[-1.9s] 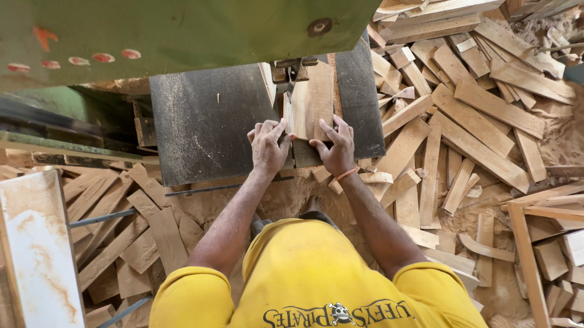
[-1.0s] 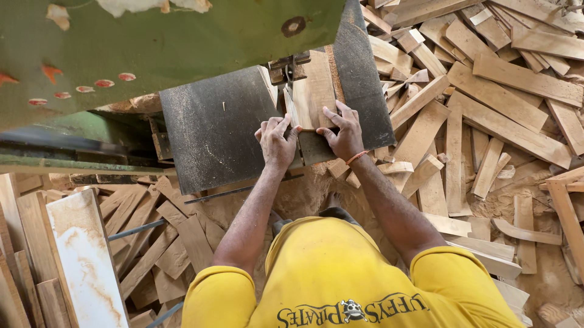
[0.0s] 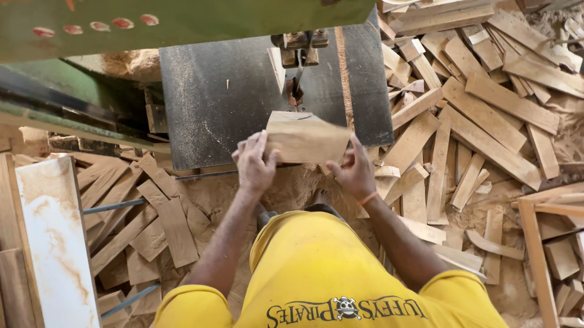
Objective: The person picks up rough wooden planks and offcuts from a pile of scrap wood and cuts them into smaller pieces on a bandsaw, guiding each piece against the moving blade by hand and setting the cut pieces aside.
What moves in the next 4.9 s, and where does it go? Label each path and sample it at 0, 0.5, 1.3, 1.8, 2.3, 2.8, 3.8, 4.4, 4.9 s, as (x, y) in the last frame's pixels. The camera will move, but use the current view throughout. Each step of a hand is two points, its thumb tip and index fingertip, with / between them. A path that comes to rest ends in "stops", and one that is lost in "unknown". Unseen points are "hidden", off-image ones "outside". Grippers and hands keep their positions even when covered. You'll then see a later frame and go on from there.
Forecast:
short wooden block with curved edge: (307, 139) (294, 140) (290, 133) (290, 128) (288, 124) (286, 121) (285, 112) (282, 106) (283, 110)
left hand: (279, 150)/(263, 129) (267, 129)/(256, 116) (264, 119)/(254, 106) (265, 114)/(256, 100) (263, 109)/(253, 95) (260, 101)/(251, 88) (269, 92)/(252, 76) (268, 80)/(252, 62) (269, 88)/(253, 70)
right hand: (329, 165)/(354, 138) (301, 191)/(322, 152) (294, 183)/(316, 148) (293, 178)/(316, 144) (289, 173)/(313, 140) (284, 167)/(309, 135) (293, 156)/(307, 132) (288, 151)/(303, 128) (293, 155)/(304, 133)

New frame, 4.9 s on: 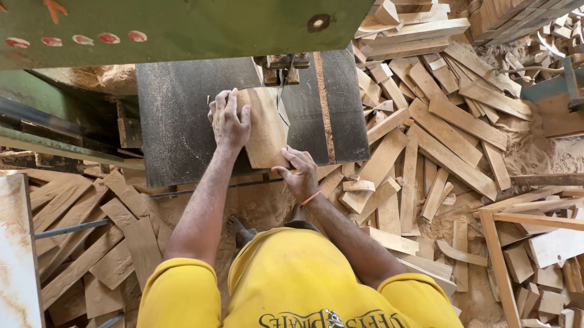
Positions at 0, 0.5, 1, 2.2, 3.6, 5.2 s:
short wooden block with curved edge: (263, 127) (260, 121) (261, 119) (257, 162) (354, 236) outside
left hand: (248, 105)/(233, 87) (249, 97)/(235, 79) (249, 97)/(235, 77) (225, 161)/(218, 148) (298, 280)/(324, 295) (326, 284)/(327, 289)
right hand: (273, 170)/(283, 149) (269, 164)/(281, 144) (269, 162)/(281, 143) (289, 186)/(301, 173) (364, 252)/(359, 250) outside

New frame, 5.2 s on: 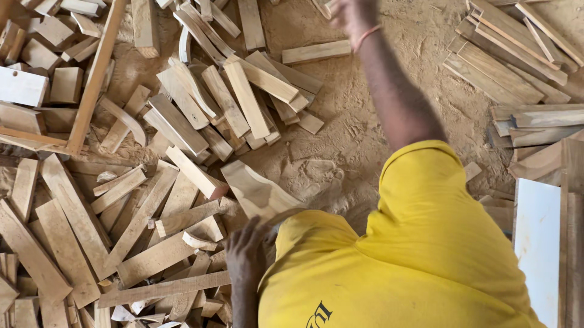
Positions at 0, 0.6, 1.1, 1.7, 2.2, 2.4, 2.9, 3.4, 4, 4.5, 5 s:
long wooden plank with pale edge: (258, 193) (239, 207) (237, 221) (226, 242) outside outside outside outside outside outside outside
left hand: (262, 231)/(263, 224) (233, 258)/(221, 257) (248, 267)/(248, 265) outside outside outside outside outside outside outside outside
right hand: outside (235, 200)/(237, 207) (231, 201)/(245, 212) (227, 231)/(233, 235) outside/(224, 327) outside (195, 323)/outside outside outside outside outside

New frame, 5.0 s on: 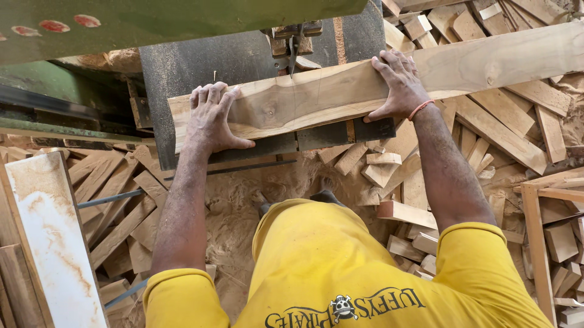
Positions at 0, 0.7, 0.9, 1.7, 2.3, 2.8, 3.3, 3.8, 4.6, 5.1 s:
long wooden plank with pale edge: (376, 86) (377, 76) (377, 74) (375, 58) (371, 44) (370, 35) (370, 26) (370, 16) (353, 8) (385, 14)
left hand: (249, 149)/(237, 88) (250, 143)/(236, 81) (251, 141)/(236, 79) (253, 134)/(234, 74) (255, 127)/(233, 69) (258, 125)/(231, 66) (259, 121)/(230, 63) (260, 118)/(228, 63) (257, 103)/(215, 60) (243, 88)/(197, 58)
right hand: (368, 119)/(374, 59) (368, 110)/(373, 49) (369, 106)/(372, 46) (368, 95)/(369, 30) (369, 81)/(365, 17) (367, 71)/(359, 5) (364, 61)/outside (360, 53)/outside (354, 43)/(341, 7) (374, 80)/(339, 22)

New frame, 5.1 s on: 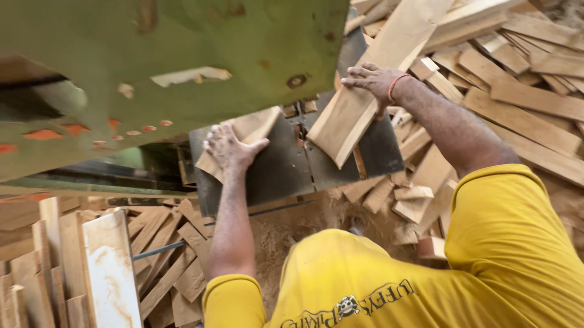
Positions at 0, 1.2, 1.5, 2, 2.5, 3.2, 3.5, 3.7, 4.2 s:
long wooden plank with pale edge: (383, 68) (371, 158) (371, 154) (371, 154) (363, 164) (382, 161) (376, 162) (377, 160) (372, 158)
short wooden piece with dark knot: (239, 141) (216, 177) (220, 176) (223, 173) (221, 179) stops
left hand: (267, 143)/(229, 124) (254, 191)/(217, 160) (252, 191)/(215, 159) (251, 191)/(214, 160) (251, 194)/(213, 163) (252, 195)/(215, 165) (250, 197)/(213, 166) stops
right hand: (381, 123)/(343, 81) (326, 216)/(313, 174) (330, 221)/(337, 198) (361, 216)/(366, 205) (317, 202)/(361, 184) (352, 210)/(358, 201) (349, 211)/(350, 205) (345, 210)/(344, 204) (340, 199)/(338, 196)

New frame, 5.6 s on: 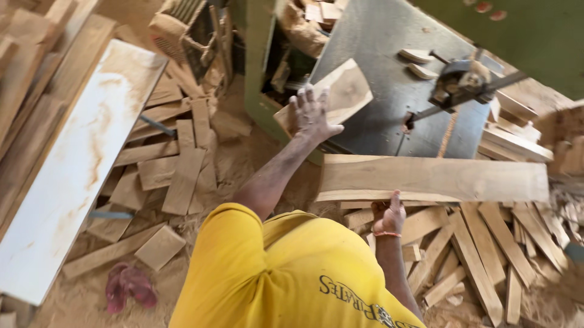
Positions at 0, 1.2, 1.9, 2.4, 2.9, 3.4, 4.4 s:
long wooden plank with pale edge: (433, 179) (413, 189) (414, 175) (412, 171) (413, 169) (415, 168) (418, 166)
short wooden piece with dark knot: (327, 99) (363, 48) (421, 66) stops
left hand: (340, 130)/(323, 86) (368, 110)/(365, 65) (312, 174)/(342, 132) (326, 162)/(351, 117) (329, 159)/(356, 112) stops
right hand: (399, 192)/(392, 194) (373, 200)/(366, 199) (412, 211)/(435, 195) (416, 205)/(441, 163) (415, 203)/(441, 162) stops

